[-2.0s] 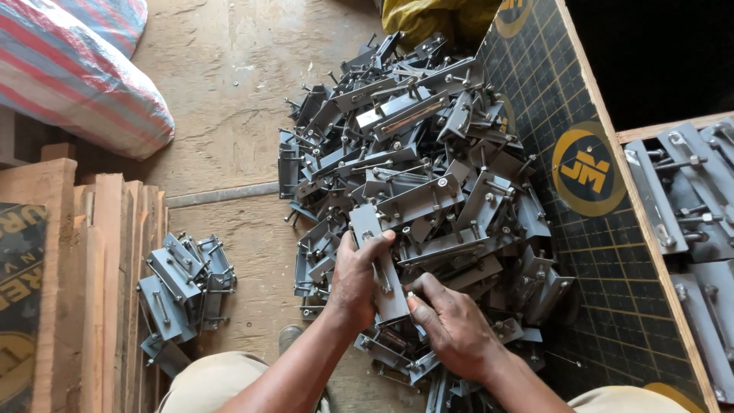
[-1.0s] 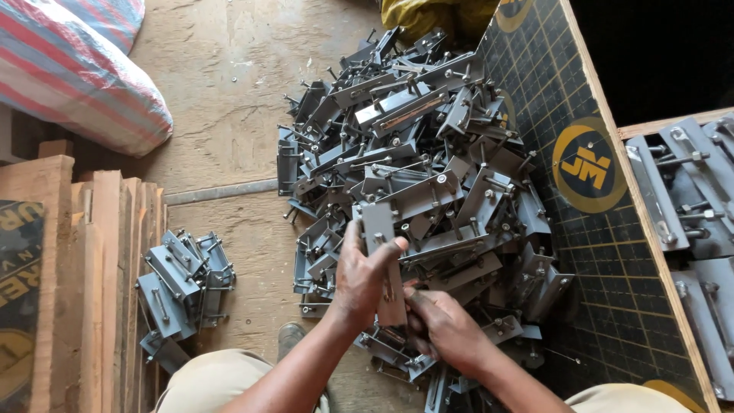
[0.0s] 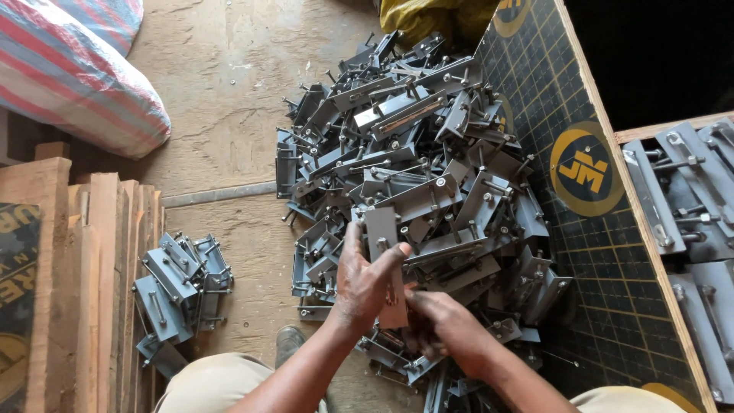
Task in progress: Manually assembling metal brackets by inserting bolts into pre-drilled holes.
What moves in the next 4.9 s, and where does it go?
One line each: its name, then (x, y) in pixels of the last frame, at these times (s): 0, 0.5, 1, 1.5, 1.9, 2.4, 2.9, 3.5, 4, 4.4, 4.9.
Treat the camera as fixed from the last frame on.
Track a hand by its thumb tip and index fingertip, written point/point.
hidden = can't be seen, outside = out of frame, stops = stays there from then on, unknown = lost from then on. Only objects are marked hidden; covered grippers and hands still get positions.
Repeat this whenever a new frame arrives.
grey metal angle bracket with bolts: (388, 267) (387, 268) (386, 267) (375, 265) (383, 268) (391, 262) (204, 280) (199, 349) (200, 358) stops
left hand: (402, 245)/(386, 233) (404, 245)/(386, 232) (403, 245)/(388, 227) (373, 236)/(394, 237) (379, 237)/(392, 226) (386, 233)/(384, 245) (205, 284)/(214, 256) (198, 352)/(205, 357) (232, 327)/(237, 328) (237, 220)/(285, 219) (308, 212)/(322, 220)
right hand: (404, 288)/(398, 323) (401, 289)/(415, 318) (406, 286)/(408, 311) (416, 278)/(410, 290) (429, 263)/(405, 294) (427, 289)/(413, 259) (243, 305)/(242, 265) (182, 338)/(190, 334) (319, 306)/(317, 305) (397, 357)/(399, 351) (399, 353)/(398, 353)

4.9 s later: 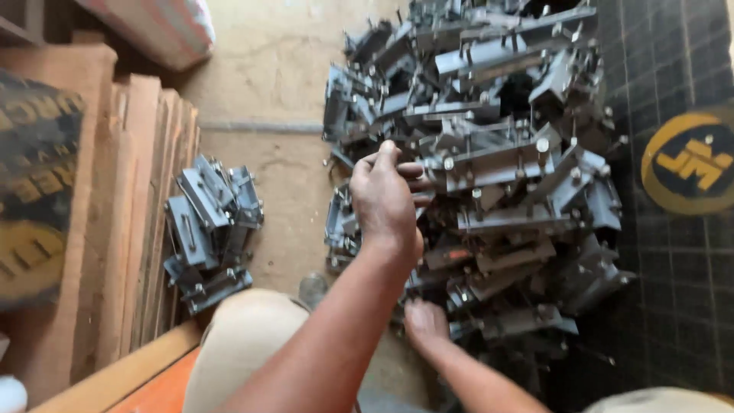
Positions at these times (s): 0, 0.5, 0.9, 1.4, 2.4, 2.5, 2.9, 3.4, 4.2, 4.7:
grey metal angle bracket with bolts: hidden (417, 312) (513, 257) (514, 243) (504, 243) (510, 245) (498, 240) (484, 234) stops
left hand: (384, 148)/(395, 159) (391, 140)/(402, 153) (472, 151)/(450, 176) (539, 165)/(553, 235) (520, 193)/(520, 203) (523, 194)/(523, 221) (534, 201)/(520, 231) (504, 215)/(478, 217) (521, 219)/(487, 203) (520, 210)/(486, 202)
right hand: (412, 316)/(411, 315) (425, 307)/(431, 306) (529, 251)/(510, 250) (499, 248)/(487, 245) (512, 238)/(503, 235) (518, 237)/(507, 235) (511, 247)/(513, 247) (521, 229)/(526, 216) (530, 222)/(514, 234) (557, 206)/(514, 257)

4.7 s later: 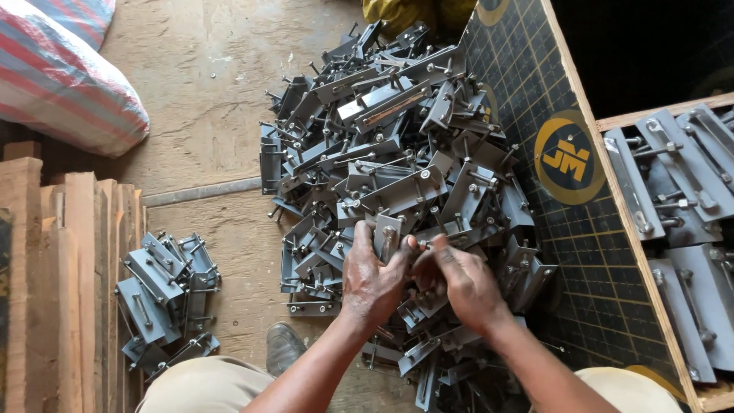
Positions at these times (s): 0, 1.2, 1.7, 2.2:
grey metal angle bracket with bolts: (390, 262) (372, 258) (385, 261) (398, 278)
left hand: (414, 237)/(389, 234) (390, 226)/(373, 242) (400, 226)/(400, 247) (398, 227)/(403, 260)
right hand: (438, 230)/(421, 280) (410, 268)/(400, 279) (425, 246)/(422, 251) (443, 237)/(427, 277)

